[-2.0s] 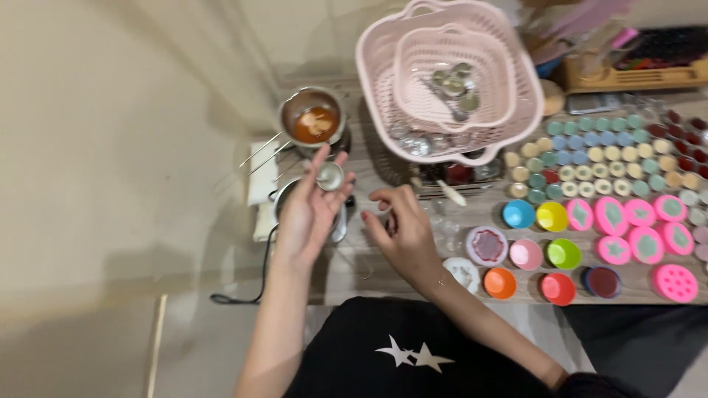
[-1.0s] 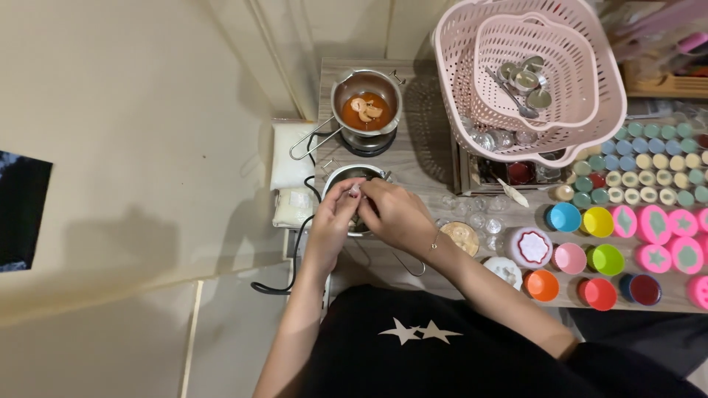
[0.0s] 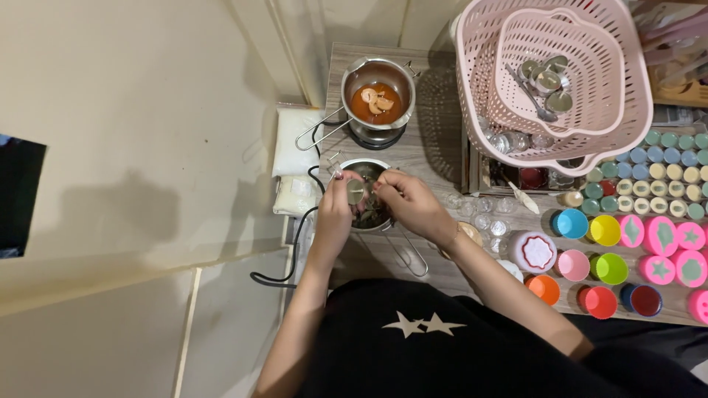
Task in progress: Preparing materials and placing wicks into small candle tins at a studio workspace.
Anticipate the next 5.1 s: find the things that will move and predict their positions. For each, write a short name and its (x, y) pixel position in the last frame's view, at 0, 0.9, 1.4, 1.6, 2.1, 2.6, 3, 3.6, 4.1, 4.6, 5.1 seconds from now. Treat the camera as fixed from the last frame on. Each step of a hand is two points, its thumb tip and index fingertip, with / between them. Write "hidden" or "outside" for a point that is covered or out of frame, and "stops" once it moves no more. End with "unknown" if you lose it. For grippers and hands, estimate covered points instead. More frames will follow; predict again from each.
small metal tealight tin with green wax: (355, 191) (368, 191) (365, 195) (368, 196) (372, 192) (372, 189) (370, 185) (378, 186) (349, 186) (335, 197) (371, 184)
left hand: (341, 175)/(362, 186) (366, 179)/(368, 193) (358, 173)/(373, 190) (362, 176)/(374, 190) (364, 174)/(374, 183) (361, 183)/(360, 172) (362, 178)/(361, 179) (363, 172)/(387, 177) (333, 181)/(358, 170) (322, 183)/(351, 186) (356, 173)/(385, 169)
right hand: (377, 187)/(377, 201) (370, 202)/(379, 210) (371, 200)/(374, 205) (374, 199)/(374, 204) (381, 194)/(391, 207) (380, 192)/(389, 201) (380, 191)/(390, 204) (394, 189)/(398, 195) (593, 86)/(586, 89) (683, 138)/(660, 155) (504, 200)/(513, 197)

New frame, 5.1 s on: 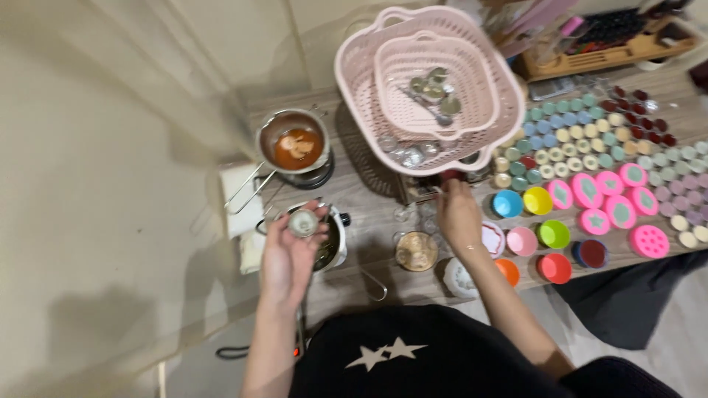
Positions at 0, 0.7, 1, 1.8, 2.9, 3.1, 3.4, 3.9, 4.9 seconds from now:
small metal tealight tin with green wax: (303, 223) (301, 235) (300, 240) (308, 239) (309, 244) (306, 239) (305, 231) (301, 239) (291, 233)
long thin gold spoon: (439, 191) (330, 248) (326, 251) (323, 250) (324, 248) (322, 245) (325, 238) (326, 242) (318, 249)
left hand: (285, 218)/(312, 205) (283, 226)/(313, 219) (285, 222)/(314, 231) (295, 222)/(313, 236) (295, 227)/(312, 239) (295, 225)/(312, 237) (282, 213)/(313, 215) (288, 221)/(314, 237) (275, 226)/(300, 225)
right hand: (438, 196)/(445, 190) (343, 262)/(340, 262) (342, 262)/(336, 264) (331, 251)/(329, 261) (329, 251)/(329, 261) (327, 250)/(327, 259) (333, 242)/(330, 251) (334, 247)/(331, 254) (328, 255)/(323, 258)

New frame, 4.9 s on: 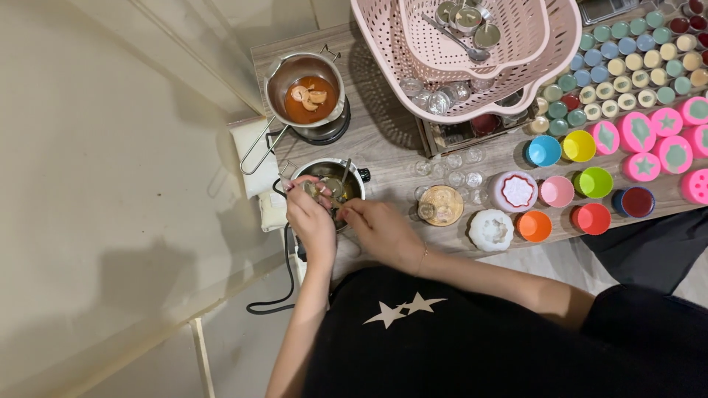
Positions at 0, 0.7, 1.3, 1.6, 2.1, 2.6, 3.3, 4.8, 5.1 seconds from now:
small metal tealight tin with green wax: (310, 190) (311, 198) (318, 188) (317, 189) (318, 188) (314, 200) (295, 191) (306, 197) (305, 194)
long thin gold spoon: (337, 207) (341, 207) (344, 196) (345, 197) (351, 188) (343, 190) (351, 181) (367, 196) (394, 194)
left hand: (293, 182)/(319, 182) (298, 189)/(321, 188) (296, 175)/(326, 182) (296, 175)/(327, 186) (308, 180)/(320, 187) (296, 180)/(323, 193) (277, 178)/(308, 178) (314, 197)/(301, 177) (303, 199)/(289, 173)
right hand: (348, 213)/(343, 216) (349, 211)/(344, 215) (350, 200)/(348, 206) (351, 202)/(346, 203) (361, 195)/(353, 188) (362, 195)/(344, 179) (370, 190)/(359, 175) (379, 202)/(371, 189) (391, 207)/(381, 194)

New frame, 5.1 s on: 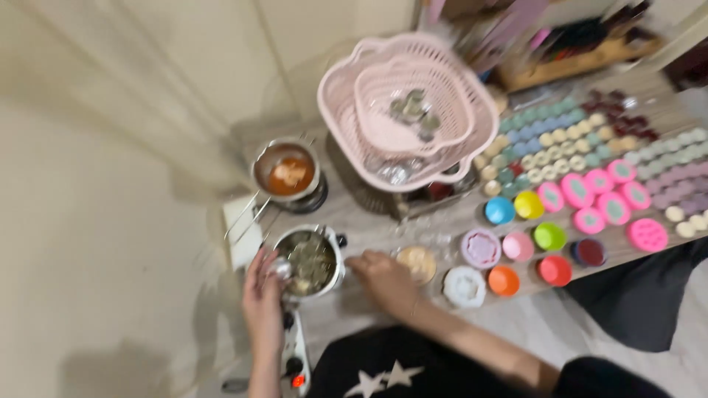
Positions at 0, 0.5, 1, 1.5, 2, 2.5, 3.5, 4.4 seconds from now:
small metal tealight tin with green wax: (280, 269) (378, 179) hidden hidden hidden hidden hidden hidden
long thin gold spoon: (363, 262) (401, 255) (434, 259) (461, 251) (438, 265) (356, 272) (298, 282) (294, 281)
small metal tealight tin with green wax and wick: hidden hidden hidden (413, 108) (345, 157) (270, 265) stops
left hand: (277, 274)/(265, 250) (375, 188)/(367, 166) (406, 129)/(407, 100) (408, 124)/(413, 94) (367, 164)/(351, 142) (280, 261)/(268, 259) (259, 265)/(279, 251) (256, 268)/(275, 249)
right hand: (362, 275)/(352, 263) (415, 261)/(402, 258) (451, 269)/(436, 265) (481, 263)/(467, 259) (456, 270)/(443, 267) (373, 281)/(362, 279) (312, 288)/(307, 294) (299, 289)/(301, 286)

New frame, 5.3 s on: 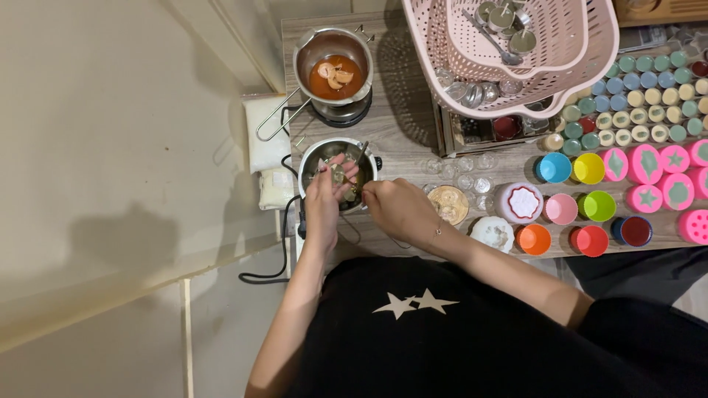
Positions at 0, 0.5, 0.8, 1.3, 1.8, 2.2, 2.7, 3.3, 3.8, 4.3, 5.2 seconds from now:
long thin gold spoon: (358, 189) (355, 191) (370, 189) (389, 181) (404, 182) (402, 180) (396, 180) (385, 180) (373, 189) (376, 182) (356, 197)
left hand: (322, 165)/(342, 156) (339, 163)/(359, 160) (331, 149)/(329, 139) (327, 175)/(321, 163) (327, 175)/(334, 157) (334, 198)/(336, 179) (326, 190)/(323, 172) (315, 192)/(321, 174) (324, 185)/(341, 170) (311, 180)/(334, 182) (311, 183)/(338, 172)
right hand: (366, 194)/(365, 200) (361, 202)/(362, 210) (376, 190)/(375, 193) (397, 190)/(395, 193) (414, 193)/(410, 193) (409, 190)/(408, 191) (403, 189)/(403, 191) (399, 191)/(392, 185) (384, 197)/(378, 194) (388, 192)/(380, 187) (364, 205)/(362, 208)

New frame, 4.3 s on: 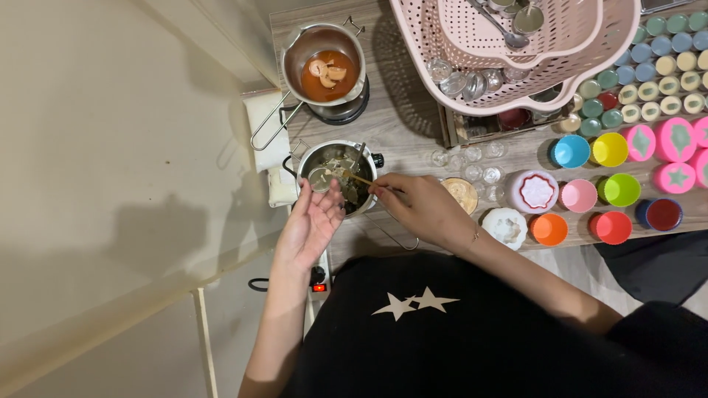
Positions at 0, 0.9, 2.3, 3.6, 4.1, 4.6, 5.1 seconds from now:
long thin gold spoon: (367, 182) (349, 198) (342, 199) (355, 195) stops
small metal tealight tin with green wax and wick: (321, 179) (323, 184) (323, 182) (335, 191) (331, 188) (325, 179) (324, 180)
left hand: (303, 181)/(327, 182) (304, 184)/(332, 171) (305, 178)/(326, 170) (329, 179)/(329, 177) (321, 175)/(336, 179) (306, 172)/(338, 174) (304, 170)/(335, 183)
right hand: (380, 193)/(373, 187) (356, 206)/(357, 208) (351, 206)/(348, 211) (362, 201)/(356, 213) (360, 198)/(352, 206) (361, 196)/(354, 206) (366, 194)/(354, 207)

